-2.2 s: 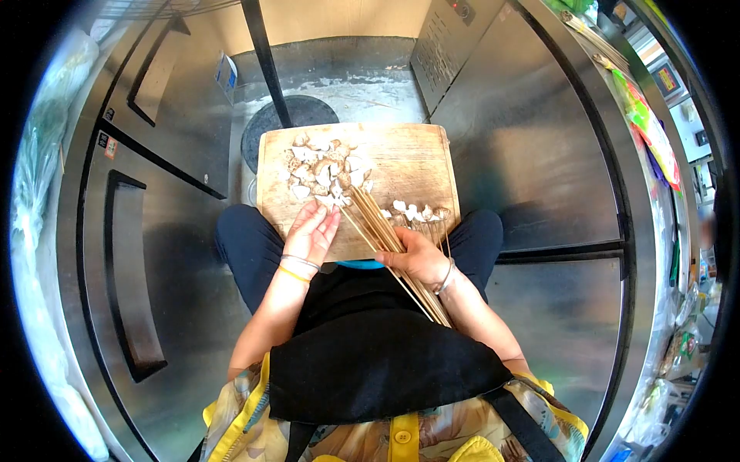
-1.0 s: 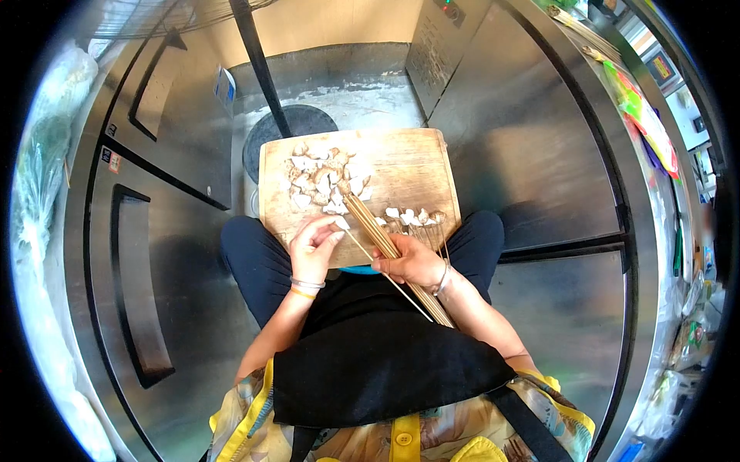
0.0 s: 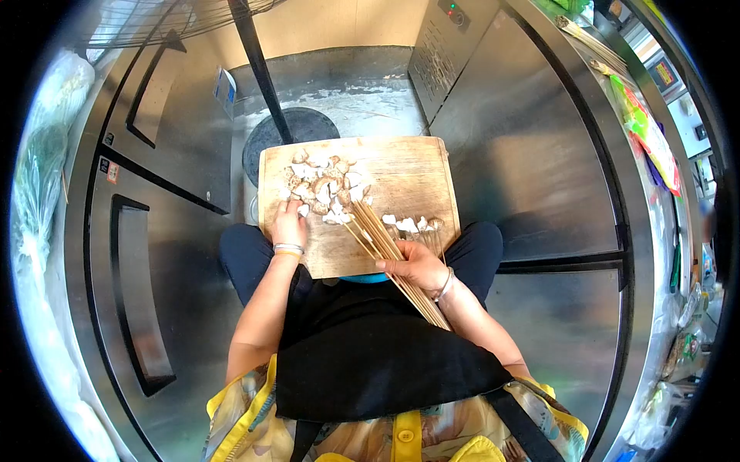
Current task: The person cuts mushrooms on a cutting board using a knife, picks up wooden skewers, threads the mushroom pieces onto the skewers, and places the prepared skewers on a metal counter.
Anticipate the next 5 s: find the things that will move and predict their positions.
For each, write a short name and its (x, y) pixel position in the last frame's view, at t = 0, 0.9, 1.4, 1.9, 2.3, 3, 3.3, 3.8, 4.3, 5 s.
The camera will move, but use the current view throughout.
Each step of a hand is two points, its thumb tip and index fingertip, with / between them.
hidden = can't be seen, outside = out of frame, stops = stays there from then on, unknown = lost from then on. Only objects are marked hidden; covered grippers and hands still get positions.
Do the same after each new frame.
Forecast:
white mushroom piece: (302, 209) (320, 220) (329, 226) (354, 240) (350, 242) (345, 246) (350, 244) (349, 247) (351, 248) hidden
white mushroom piece: hidden hidden hidden hidden (285, 192) (315, 218) (318, 220) (317, 219) (339, 239) (348, 241)
left hand: (299, 217)/(299, 204) (315, 226)/(319, 213) (324, 234)/(327, 221) (344, 240)/(349, 231) (288, 199)/(286, 187) (307, 225)/(311, 213) (312, 228)/(316, 216) (310, 226)/(312, 213) (340, 247)/(343, 235) (299, 204)/(288, 198)
right hand: (376, 265)/(380, 263) (370, 274)/(367, 254) (369, 276)/(366, 257) (376, 264)/(377, 250) (373, 267)/(376, 259) (368, 274)/(366, 251) (369, 280)/(367, 254) (368, 281)/(368, 262) (368, 280)/(367, 262) (378, 273)/(379, 258)

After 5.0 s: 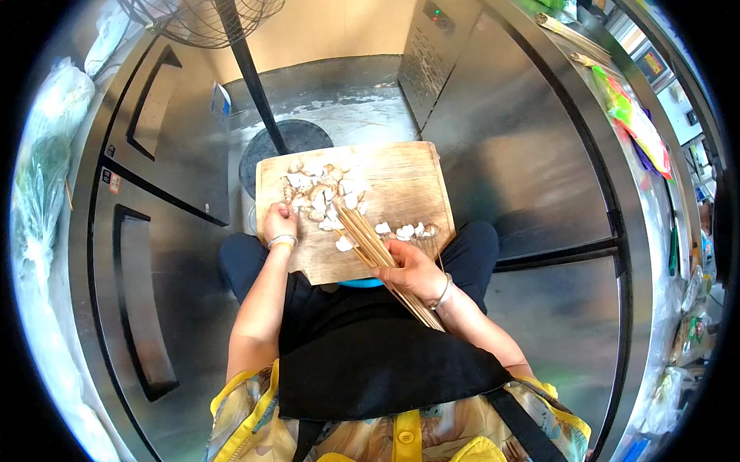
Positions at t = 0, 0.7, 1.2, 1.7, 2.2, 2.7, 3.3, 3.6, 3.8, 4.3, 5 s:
white mushroom piece: (284, 209) (307, 233) (312, 232) (309, 232) (314, 240) (343, 247) (341, 253) stops
brown-capped mushroom piece: hidden (274, 224) (274, 224) (274, 224) (274, 224) (274, 224) (274, 217) (297, 224) (313, 230) (304, 227) (315, 227)
left hand: (296, 212)/(285, 207) (299, 237)/(301, 229) (304, 237)/(307, 226) (303, 238)/(308, 228) (315, 243)/(313, 232) (350, 250)/(348, 240) (273, 224)/(277, 217) (302, 227)/(294, 220) (318, 236)/(320, 221) (301, 230)/(307, 223) (317, 237)/(310, 219)
right hand: (374, 273)/(374, 259) (360, 285)/(364, 263) (362, 284)/(366, 261) (362, 284)/(364, 258) (362, 284)/(365, 264) (372, 275)/(380, 251) (371, 275)/(373, 267) (370, 273)/(372, 263) (369, 278)/(370, 262) (368, 282)/(369, 261) (366, 284)/(370, 269)

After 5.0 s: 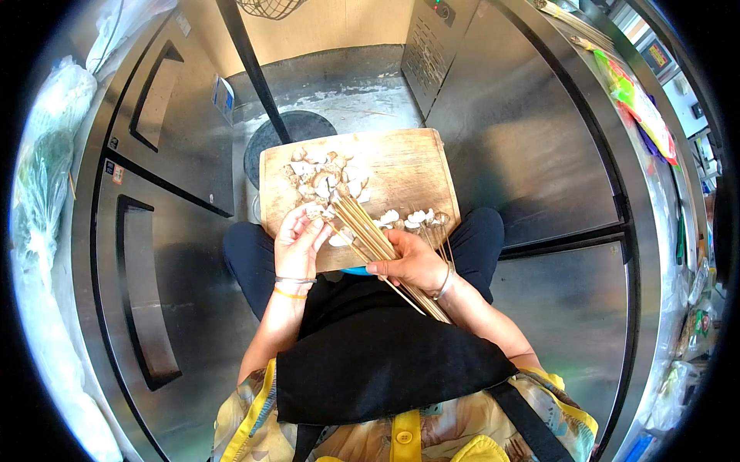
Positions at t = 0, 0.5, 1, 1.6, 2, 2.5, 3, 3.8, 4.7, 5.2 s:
bundle of wooden skewers: (391, 256) (391, 258) (403, 251) (398, 257) (393, 257) (390, 258) (391, 258) (390, 258) (408, 255) (404, 258)
brown-capped mushroom piece: (316, 210) (322, 217) (355, 239) (350, 242) (348, 242) (344, 245) (344, 246) (344, 245) hidden hidden
white mushroom piece: hidden hidden hidden (300, 201) (313, 210) (310, 218) (313, 215) (326, 226) (359, 234) (368, 242)
left hand: (319, 222)/(312, 204) (322, 227)/(317, 210) (352, 237)/(351, 228) (300, 207)/(298, 199) (300, 211)/(307, 197) (301, 218)/(308, 203) (305, 219)/(312, 209) (321, 228)/(323, 221) (372, 230)/(373, 223) (320, 206)/(310, 205)
right hand: (368, 268)/(372, 253) (368, 270)/(369, 256) (380, 251)/(382, 238) (377, 258)/(378, 257) (372, 262)/(372, 251) (368, 265)/(366, 247) (368, 266)/(367, 246) (368, 268)/(370, 251) (393, 251)/(391, 246) (389, 255)/(388, 251)

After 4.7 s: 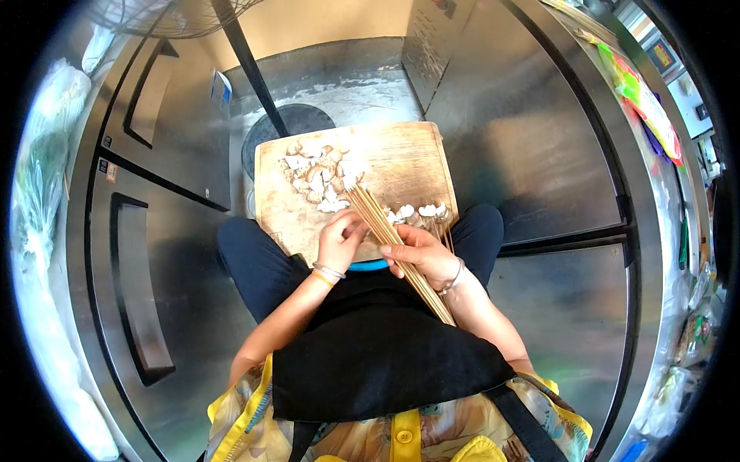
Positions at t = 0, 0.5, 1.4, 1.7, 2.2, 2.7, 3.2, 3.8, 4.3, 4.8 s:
bundle of wooden skewers: (400, 253) (397, 255) (387, 258) (383, 258) (382, 258) (381, 256) (380, 257) (386, 257) (384, 252) (377, 244)
white mushroom piece: hidden (309, 199) (314, 218) (312, 215) (324, 245) (311, 222) (312, 223) (339, 240) (345, 238) (342, 233)
left hand: (365, 227)/(366, 219) (315, 201)/(305, 199) (311, 223)/(312, 209) (307, 223)/(316, 212) (325, 235)/(323, 236) (299, 225)/(305, 211) (309, 232)/(308, 215) (340, 247)/(337, 230) (276, 182)/(282, 157) (287, 172)/(298, 154)
right hand: (385, 249)/(382, 243) (381, 252)/(381, 248) (362, 266)/(363, 250) (361, 266)/(363, 253) (361, 266)/(364, 255) (361, 263)/(364, 256) (361, 264)/(362, 253) (364, 262)/(367, 252) (370, 255)/(372, 255) (364, 250)/(367, 249)

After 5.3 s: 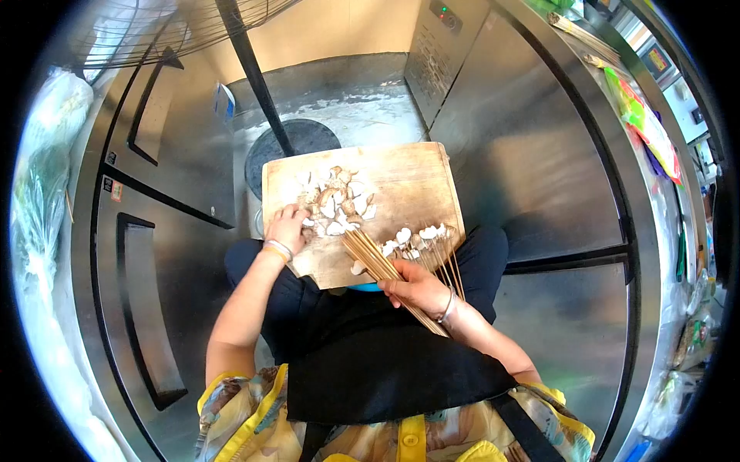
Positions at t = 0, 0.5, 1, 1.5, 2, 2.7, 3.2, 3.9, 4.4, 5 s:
bundle of wooden skewers: (393, 281) (397, 283) (394, 279) (400, 287) (406, 290) (403, 293) (403, 295) (404, 293) (403, 292) (404, 285)
white mushroom piece: hidden hidden (292, 188) (336, 256) (338, 264) (322, 248) (324, 252) (355, 271) (353, 272) (356, 266)
left hand: (303, 233)/(306, 214) (298, 218)/(298, 192) (291, 191)/(293, 184) (343, 252)/(345, 250) (338, 257)/(345, 254) (312, 248)/(317, 241) (317, 250)/(318, 243) (356, 270)/(355, 264) (310, 232)/(308, 219) (318, 236)/(308, 229)
right hand: (379, 285)/(382, 283) (382, 284)/(382, 283) (379, 281)/(383, 282) (382, 288)/(386, 281) (388, 292)/(387, 282) (381, 301)/(382, 289) (381, 301)/(379, 287) (382, 298)/(382, 288) (384, 298)/(384, 291) (387, 293)/(386, 282)

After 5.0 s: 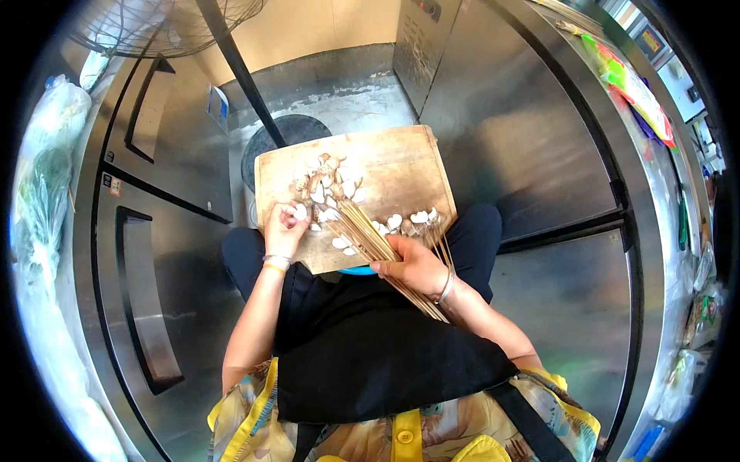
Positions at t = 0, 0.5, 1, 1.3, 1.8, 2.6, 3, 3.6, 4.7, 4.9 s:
white mushroom piece: (298, 211) (312, 223) (316, 230) (325, 236) (346, 243) (341, 247) stops
white mushroom piece: hidden hidden hidden hidden hidden (287, 220) (298, 221) (308, 223) (308, 228) (316, 227)
left hand: (307, 220)/(298, 213) (301, 227)/(304, 220) (305, 233)/(306, 223) (319, 238)/(320, 232) (345, 246)/(343, 240) (295, 230)/(298, 225) (295, 225)/(301, 216) (298, 228)/(307, 216) (305, 237)/(300, 218) (316, 239)/(313, 221)

